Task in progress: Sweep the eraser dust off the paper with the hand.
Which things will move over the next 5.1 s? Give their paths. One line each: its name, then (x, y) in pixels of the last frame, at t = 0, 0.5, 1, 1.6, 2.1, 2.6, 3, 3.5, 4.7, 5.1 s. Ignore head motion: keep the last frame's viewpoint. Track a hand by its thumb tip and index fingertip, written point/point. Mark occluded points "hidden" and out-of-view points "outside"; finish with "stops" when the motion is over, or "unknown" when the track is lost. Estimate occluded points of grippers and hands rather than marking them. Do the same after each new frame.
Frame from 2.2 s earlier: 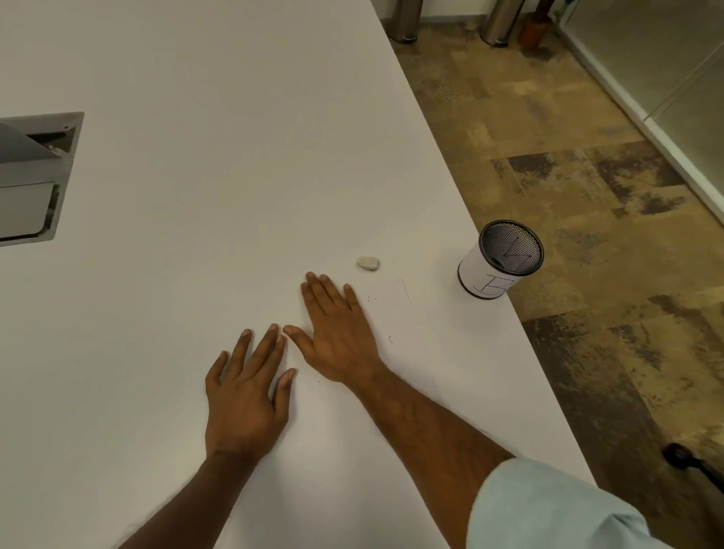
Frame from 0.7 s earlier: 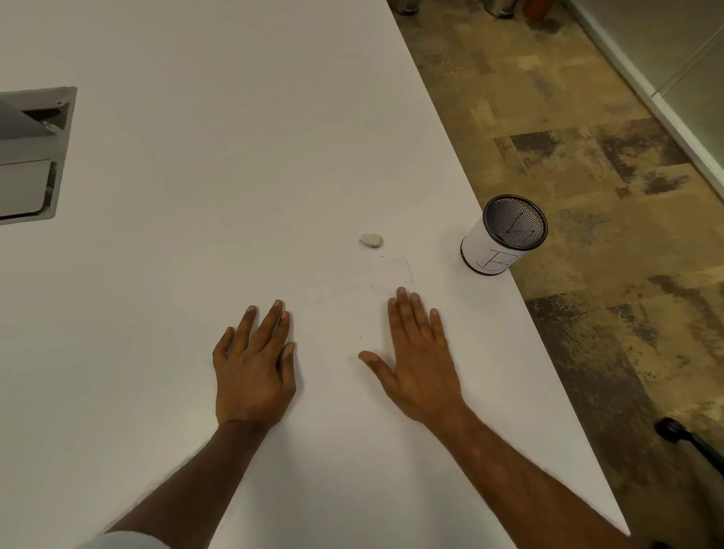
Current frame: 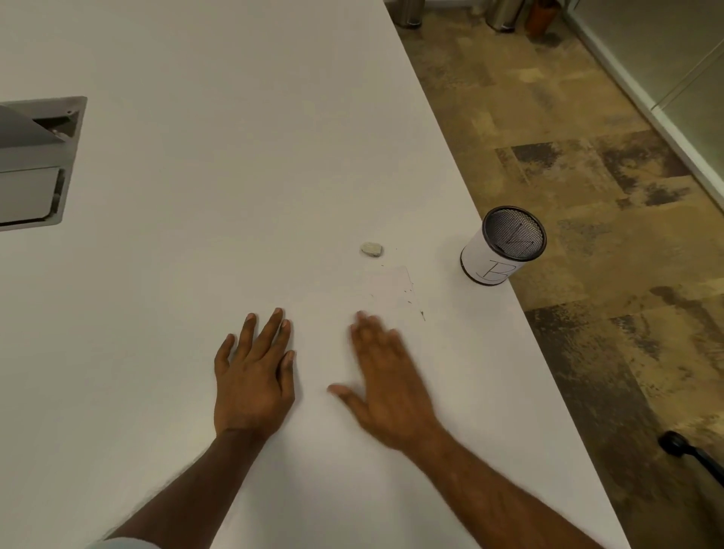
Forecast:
white sheet of paper: (344, 385) (344, 385) (344, 385) (344, 385) (344, 385) (344, 385) (342, 374) (315, 370) (313, 349) (313, 345)
left hand: (285, 353)/(284, 326) (284, 354)/(285, 326) (285, 354)/(284, 326) (286, 354)/(284, 325) (279, 354)/(281, 324) (276, 355)/(278, 325) (272, 352)/(268, 320) (260, 350)/(239, 319) (360, 358)/(346, 336) (363, 341)/(370, 333)
right hand: (332, 380)/(356, 326) (376, 306)/(404, 274) (373, 283)/(404, 261) (360, 284)/(392, 252) (382, 317)/(412, 280) (399, 307)/(426, 273) (398, 335)/(420, 297) (346, 363)/(360, 317) (390, 277)/(419, 253) (445, 315)/(461, 304)

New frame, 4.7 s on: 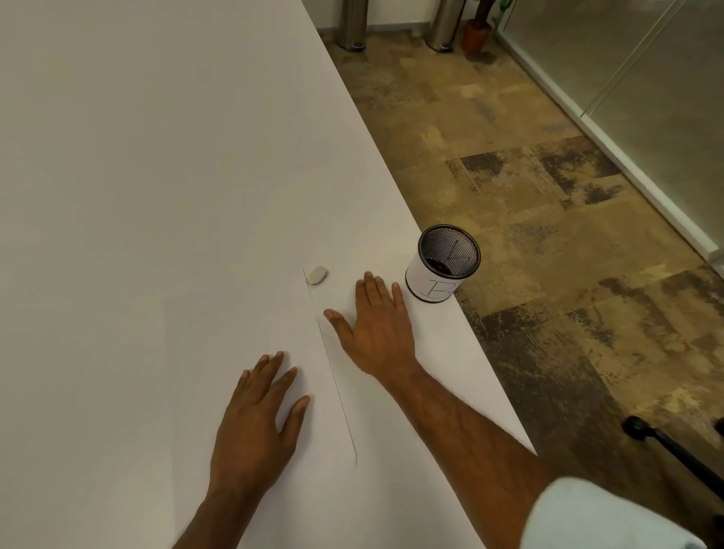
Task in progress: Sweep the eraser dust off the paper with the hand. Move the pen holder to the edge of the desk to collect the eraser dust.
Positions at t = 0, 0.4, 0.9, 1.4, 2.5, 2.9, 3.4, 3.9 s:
black mesh pen holder with white label: (442, 263) (442, 263) (444, 263) (524, 287) (481, 337) (485, 339) (484, 341) hidden
left hand: (305, 396)/(293, 372) (309, 376)/(316, 366) (394, 343)/(354, 288) (432, 370)/(396, 301) (415, 324)/(361, 289) (522, 365)/(477, 312) (418, 338)/(359, 300) (539, 348)/(510, 311)
right hand: (332, 306)/(363, 277) (390, 340)/(404, 327) (415, 284)/(472, 247) (501, 303)/(533, 263) (464, 362)/(474, 314) (467, 360)/(474, 316) (465, 365)/(475, 319) (473, 348)/(481, 315)

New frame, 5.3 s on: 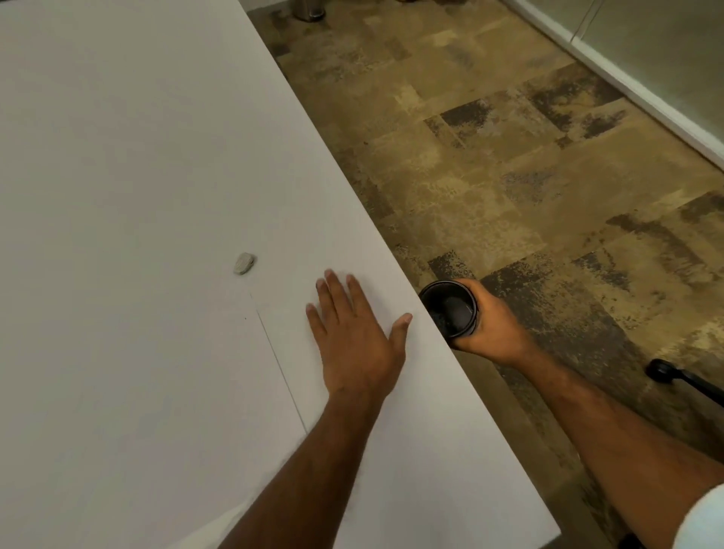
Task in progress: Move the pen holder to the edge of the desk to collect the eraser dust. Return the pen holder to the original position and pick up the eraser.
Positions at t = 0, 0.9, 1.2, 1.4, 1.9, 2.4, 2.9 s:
black mesh pen holder with white label: (448, 310) (471, 278) (390, 233) (343, 235) (334, 232) stops
left hand: (404, 309)/(345, 274) (243, 357)/(205, 323) (229, 360)/(201, 322) (218, 368)/(193, 328) (215, 385)/(198, 345) (164, 404)/(161, 360) (179, 458)/(171, 424)
right hand: (437, 341)/(444, 282) (452, 309)/(474, 248) (373, 270)/(400, 205) (327, 267)/(354, 209) (335, 275)/(383, 233) (272, 407)/(277, 366) (232, 279)/(233, 251)

